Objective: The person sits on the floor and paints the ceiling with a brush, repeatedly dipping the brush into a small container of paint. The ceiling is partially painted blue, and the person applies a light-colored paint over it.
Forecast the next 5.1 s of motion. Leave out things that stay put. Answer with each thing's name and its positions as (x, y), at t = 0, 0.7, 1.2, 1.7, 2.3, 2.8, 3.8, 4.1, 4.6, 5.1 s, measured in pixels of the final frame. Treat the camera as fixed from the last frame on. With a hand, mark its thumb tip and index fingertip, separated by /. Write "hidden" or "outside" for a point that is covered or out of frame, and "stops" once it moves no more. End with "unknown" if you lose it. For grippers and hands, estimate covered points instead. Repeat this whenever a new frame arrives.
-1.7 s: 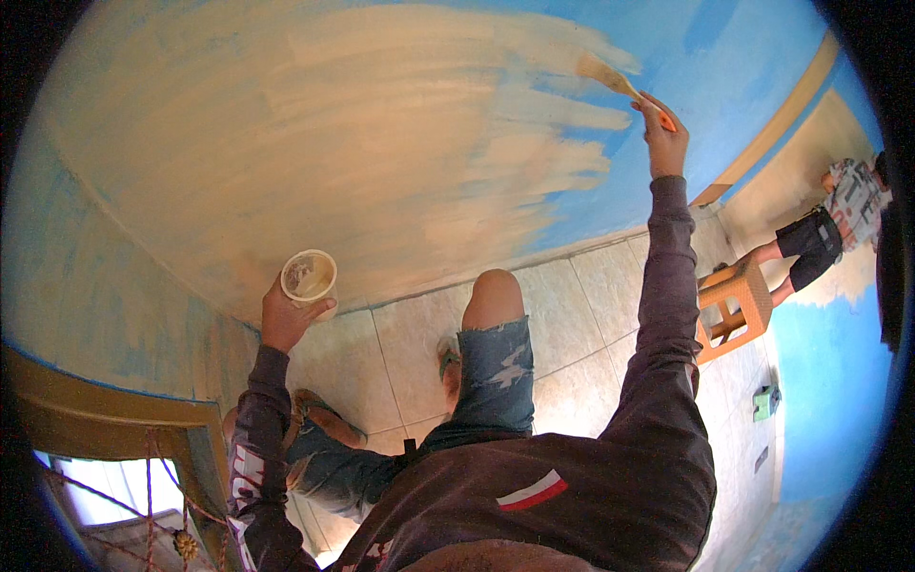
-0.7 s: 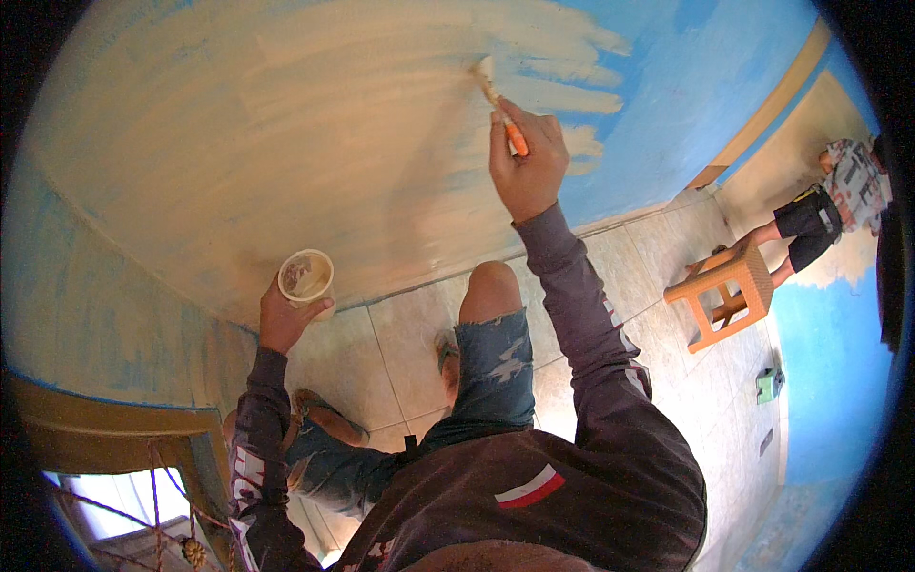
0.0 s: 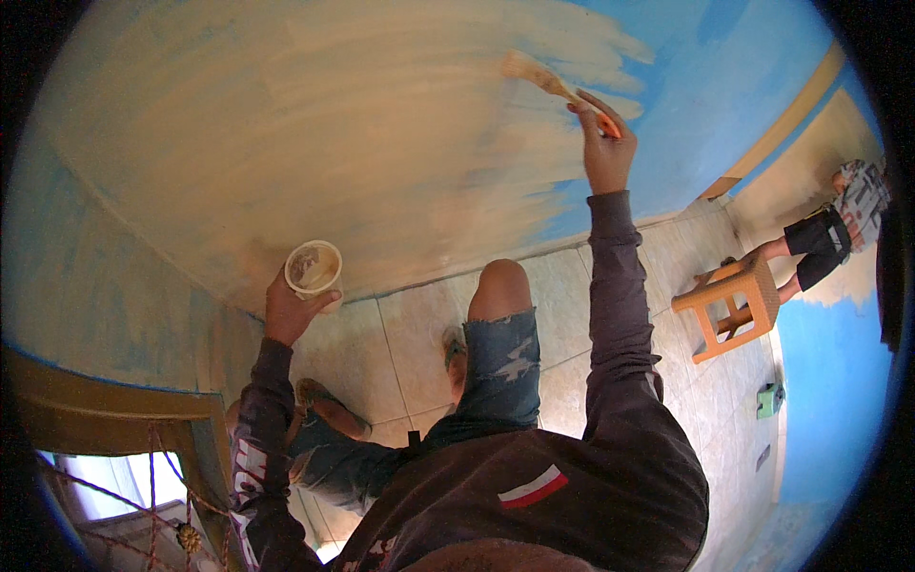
small plastic paint cup: (313, 269) (324, 266) (327, 270) stops
paintbrush with orange-tipped handle: (558, 89) (528, 197) (467, 259) (432, 292) (436, 315) stops
left hand: (335, 294)/(310, 256) (346, 294)/(317, 256) (353, 298)/(324, 256) stops
right hand: (583, 105)/(580, 94) (546, 216)/(545, 205) (479, 249)/(477, 251) (429, 295)/(435, 293) (434, 305)/(440, 301) stops

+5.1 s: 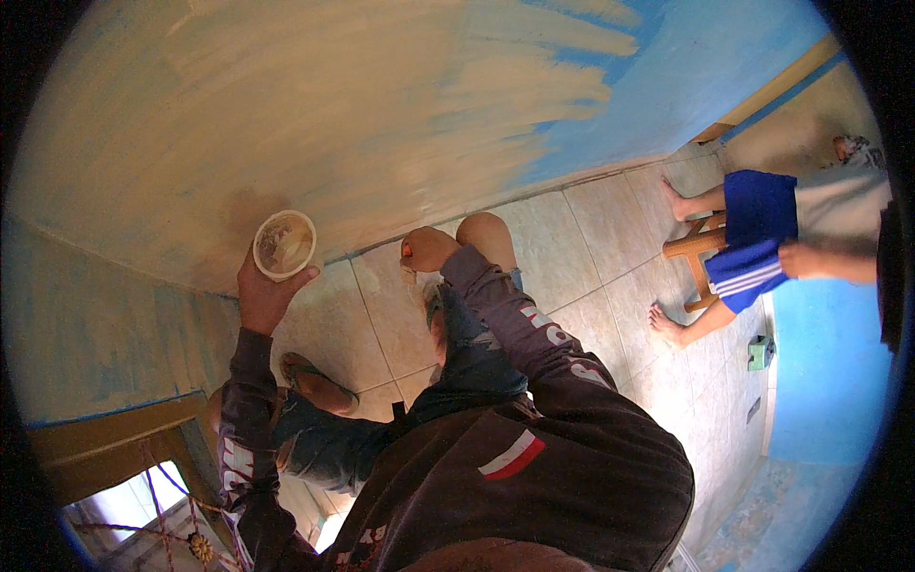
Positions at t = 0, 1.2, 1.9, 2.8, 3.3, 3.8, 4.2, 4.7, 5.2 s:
paintbrush with orange-tipped handle: (410, 275) (409, 271) (645, 100) (580, 91) (586, 87) (577, 86) (585, 83) (565, 84) (548, 90)
right hand: (405, 264)/(411, 259) (402, 259)/(405, 252) (641, 110)/(647, 106) (581, 106)/(590, 94) (579, 102)/(590, 91) (575, 102)/(586, 91) (582, 99)/(592, 88) (571, 104)/(577, 92) (557, 109)/(565, 94)

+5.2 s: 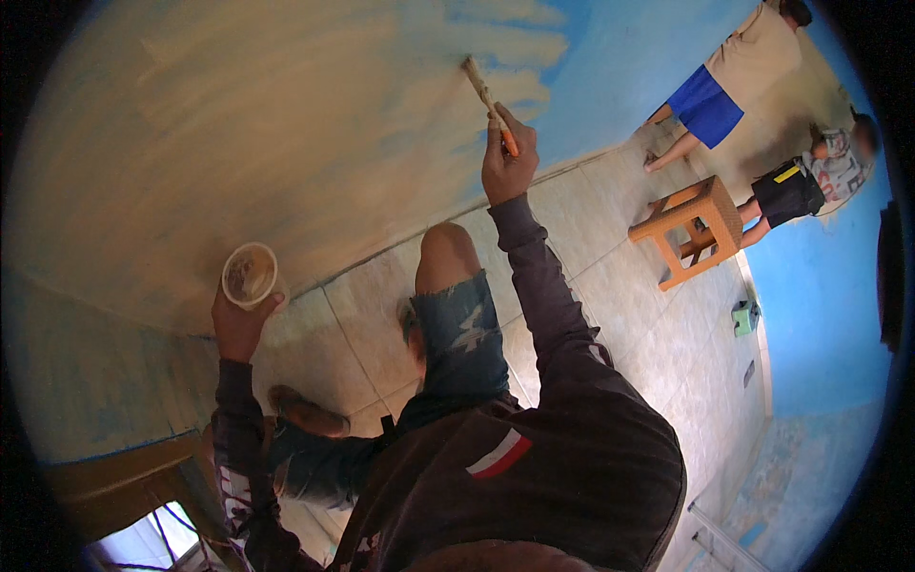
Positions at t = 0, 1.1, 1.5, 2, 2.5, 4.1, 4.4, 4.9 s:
small plastic paint cup: (252, 276) (286, 283) (298, 288) (301, 288) (301, 288) (292, 280) (285, 281) (281, 280)
paintbrush with orange-tipped handle: (489, 104) (317, 267) (305, 272) (303, 271) (303, 270) (306, 261) stops
left hand: (277, 295)/(245, 263) (311, 310)/(279, 264) (322, 318)/(289, 264) (324, 320)/(289, 263) (324, 320)/(290, 264) (318, 312)/(283, 260) (313, 310)/(277, 260) (308, 306)/(273, 258)
right hand: (499, 122)/(506, 106) (322, 265)/(320, 256) (306, 274)/(314, 267) (301, 274)/(309, 268) (301, 269)/(312, 267) (313, 258)/(312, 251) (311, 256)/(313, 249) (316, 252)/(317, 245)

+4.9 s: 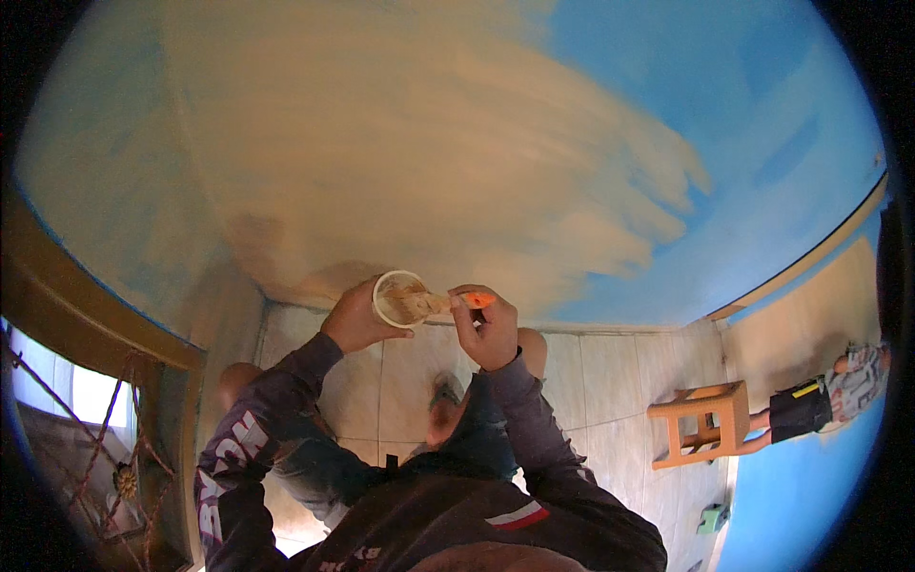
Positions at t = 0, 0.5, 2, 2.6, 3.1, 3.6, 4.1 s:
small plastic paint cup: (400, 300) (396, 295) (393, 290) (384, 281) (359, 249) (339, 243) (344, 244)
paintbrush with orange-tipped handle: (443, 303) (442, 298) (451, 290) (455, 281) (426, 229) (446, 71) outside
left hand: (411, 334)/(403, 280) (408, 333)/(397, 280) (405, 325)/(393, 275) (401, 314)/(382, 266) (378, 278)/(350, 236) (362, 265)/(331, 231) (363, 266)/(336, 229)
right hand: (456, 299)/(456, 294) (453, 298)/(454, 291) (467, 287)/(465, 283) (485, 271)/(477, 273) (467, 228)/(454, 229) (494, 81)/(481, 91) outside

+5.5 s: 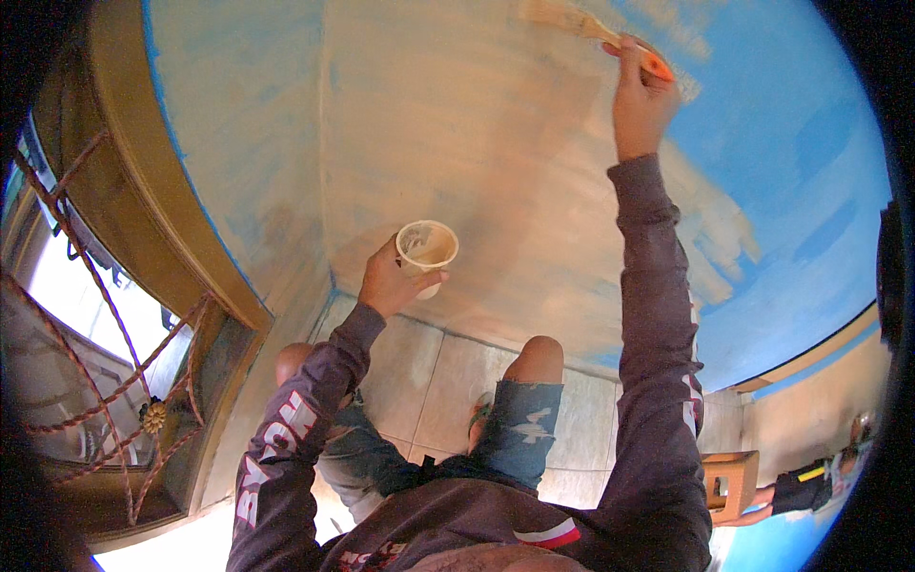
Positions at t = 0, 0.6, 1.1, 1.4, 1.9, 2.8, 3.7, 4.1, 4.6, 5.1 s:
paintbrush with orange-tipped handle: (598, 31) (783, 191) (787, 149) (649, 23) (680, 51) (737, 104) (762, 140) (825, 240) (684, 103) (576, 39)
right hand: (628, 45)/(621, 39) (801, 215)/(797, 203) (807, 180)/(797, 165) (654, 14)/(638, 10) (711, 63)/(698, 56) (772, 133)/(761, 112) (785, 164)/(780, 152) (828, 251)/(831, 245) (662, 104)/(674, 112) (578, 59)/(590, 50)

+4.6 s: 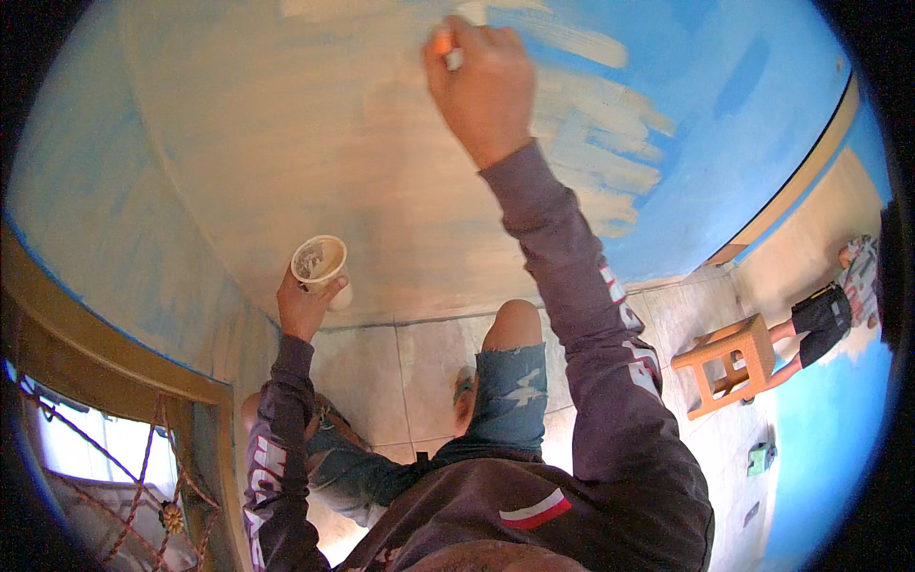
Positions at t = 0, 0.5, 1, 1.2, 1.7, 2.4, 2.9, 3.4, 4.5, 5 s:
paintbrush with orange-tipped handle: (457, 31) (325, 38) (587, 56) (646, 84) (569, 72) (424, 35) (591, 58) (538, 43) (479, 38) (628, 86)
right hand: (436, 44)/(452, 45) (331, 54)/(343, 39) (611, 66)/(605, 60) (669, 96)/(667, 91) (557, 77)/(569, 63) (440, 39)/(440, 31) (623, 68)/(613, 64) (559, 61)/(552, 43) (506, 56)/(500, 36) (646, 104)/(644, 89)

